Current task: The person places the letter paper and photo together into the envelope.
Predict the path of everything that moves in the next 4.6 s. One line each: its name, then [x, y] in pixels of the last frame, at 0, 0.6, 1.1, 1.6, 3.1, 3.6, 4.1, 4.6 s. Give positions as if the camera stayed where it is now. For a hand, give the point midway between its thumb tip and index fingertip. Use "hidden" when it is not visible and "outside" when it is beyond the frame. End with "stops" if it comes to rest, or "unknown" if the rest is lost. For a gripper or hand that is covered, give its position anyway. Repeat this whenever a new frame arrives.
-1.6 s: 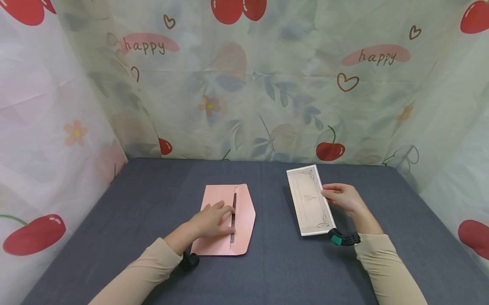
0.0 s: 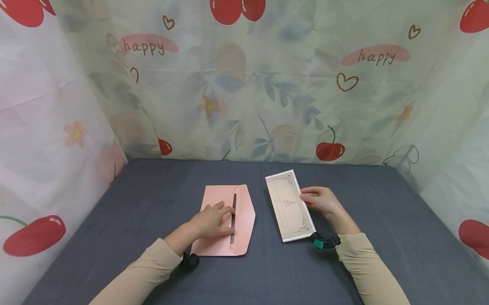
folded white letter paper with ornate border, with photo: [290, 205] [283, 206] [277, 208] [272, 209] [260, 212] [257, 213] [253, 214] [251, 214]
right hand: [298, 192] [291, 193] [285, 194] [281, 195] [269, 199] [267, 200] [263, 202] [262, 202]

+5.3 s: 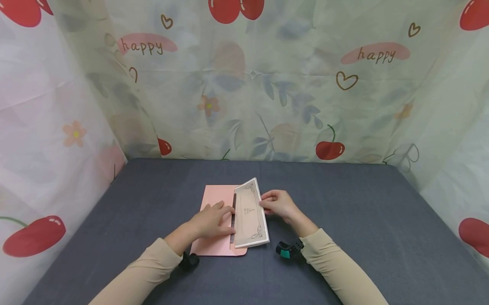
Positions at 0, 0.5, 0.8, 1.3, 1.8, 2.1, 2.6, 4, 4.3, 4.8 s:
folded white letter paper with ornate border, with photo: [250, 213] [246, 214] [244, 215] [242, 216] [241, 217] [240, 216] stops
right hand: [260, 200] [256, 202] [254, 203] [251, 204] [248, 205] [246, 205] [245, 205] [240, 205] stops

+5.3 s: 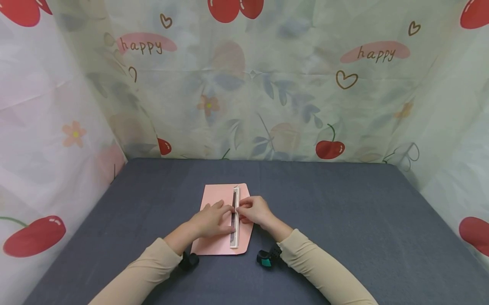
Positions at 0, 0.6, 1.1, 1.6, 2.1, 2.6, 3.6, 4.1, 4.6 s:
right hand: [238, 204] [236, 204] [236, 204] [236, 203] [235, 203] [236, 202] [236, 202] [245, 202] [259, 199]

